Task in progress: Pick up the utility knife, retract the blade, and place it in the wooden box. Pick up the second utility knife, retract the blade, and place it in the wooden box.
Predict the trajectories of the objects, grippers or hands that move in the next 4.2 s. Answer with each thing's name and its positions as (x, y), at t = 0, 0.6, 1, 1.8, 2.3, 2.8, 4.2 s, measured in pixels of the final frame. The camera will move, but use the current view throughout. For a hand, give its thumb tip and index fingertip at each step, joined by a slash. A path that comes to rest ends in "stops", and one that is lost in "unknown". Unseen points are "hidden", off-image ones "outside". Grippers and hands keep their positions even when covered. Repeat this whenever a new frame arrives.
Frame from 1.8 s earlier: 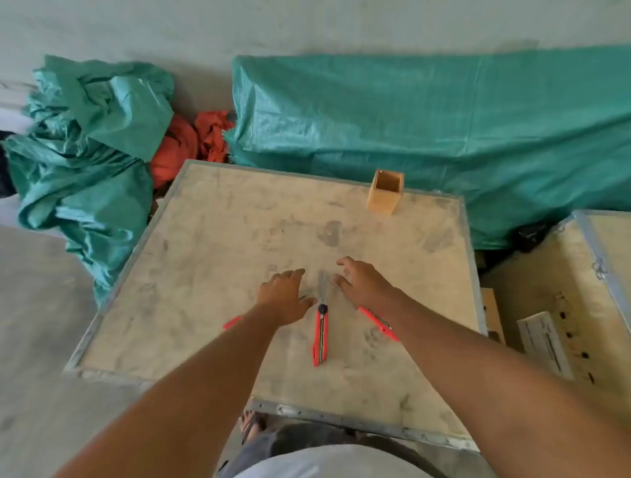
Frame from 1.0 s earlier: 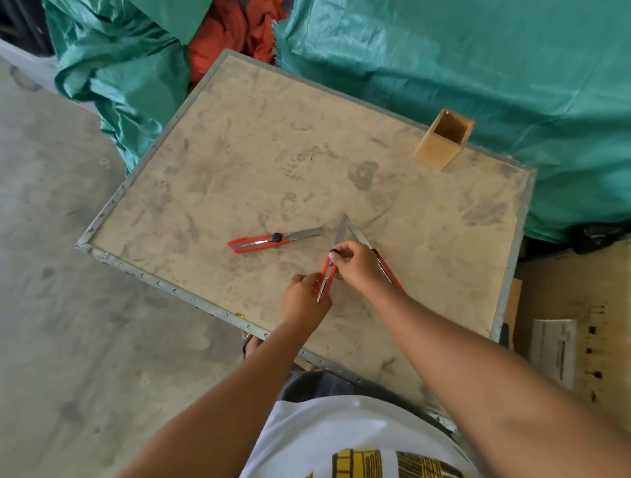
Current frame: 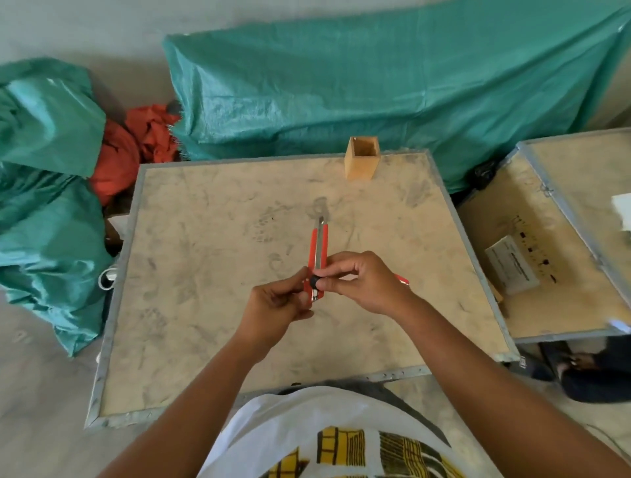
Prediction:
red utility knife: (317, 258) (329, 250) (354, 222) (385, 117) (367, 139) stops
left hand: (307, 297)/(311, 271) (314, 293)/(319, 264) (340, 266)/(342, 239) (380, 144)/(380, 126) (369, 161)/(348, 135) (369, 159)/(353, 136) (271, 325)/(274, 307)
right hand: (320, 284)/(315, 270) (326, 278)/(325, 267) (350, 250)/(354, 241) (387, 123)/(387, 112) (373, 140)/(369, 132) (381, 145)/(380, 131) (285, 294)/(286, 287)

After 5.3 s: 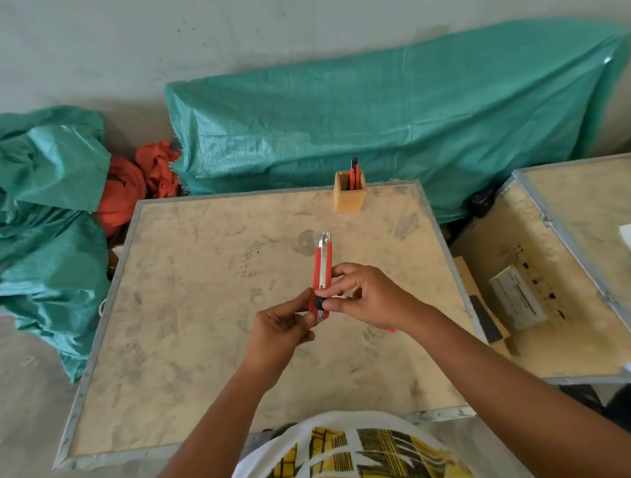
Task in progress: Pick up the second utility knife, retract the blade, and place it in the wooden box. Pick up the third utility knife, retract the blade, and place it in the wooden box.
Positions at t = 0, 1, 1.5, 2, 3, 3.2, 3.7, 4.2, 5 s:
red utility knife: (321, 275) (378, 247) (365, 193) (356, 157) (345, 175) stops
red utility knife: (390, 329) (390, 329) (390, 329) (390, 329) (390, 329) (390, 329) (366, 315) (362, 303) (299, 258)
left hand: (314, 317)/(315, 292) (381, 287)/(379, 258) (360, 224)/(360, 203) (356, 185)/(343, 165) (348, 213)/(333, 202) (344, 261)/(328, 249) (367, 331)/(375, 311) (368, 330)/(363, 305) (299, 288)/(295, 263)
right hand: (324, 304)/(315, 290) (383, 272)/(384, 260) (370, 201)/(365, 184) (361, 160)/(356, 149) (356, 203)/(353, 194) (359, 247)/(352, 240) (361, 308)/(347, 300) (359, 288)/(355, 280) (308, 283)/(301, 273)

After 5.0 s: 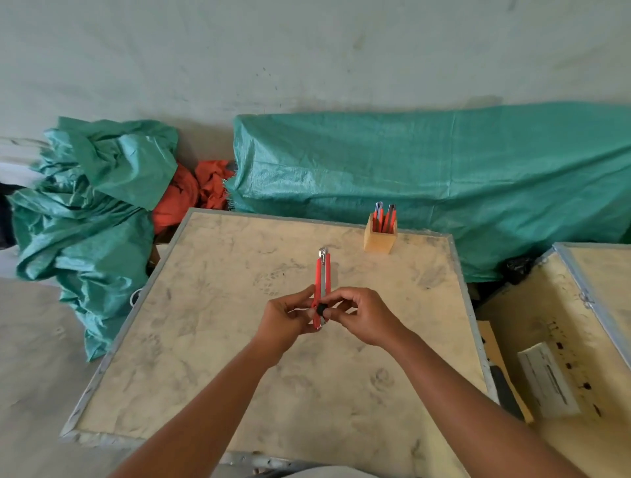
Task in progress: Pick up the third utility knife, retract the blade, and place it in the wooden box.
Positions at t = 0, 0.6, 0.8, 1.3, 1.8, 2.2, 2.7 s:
red utility knife: (321, 287) (304, 279) (312, 278) (365, 267) (395, 218) (394, 212) (390, 218)
left hand: (316, 315)/(317, 290) (287, 308)/(295, 283) (295, 305)/(303, 280) (352, 286)/(365, 265) (382, 237)/(395, 224) (382, 228)/(367, 207) (382, 229)/(380, 216)
right hand: (325, 312)/(320, 302) (296, 309)/(293, 291) (301, 308)/(305, 299) (373, 272)/(367, 255) (398, 225)/(396, 214) (401, 216)/(397, 207) (394, 225)/(393, 213)

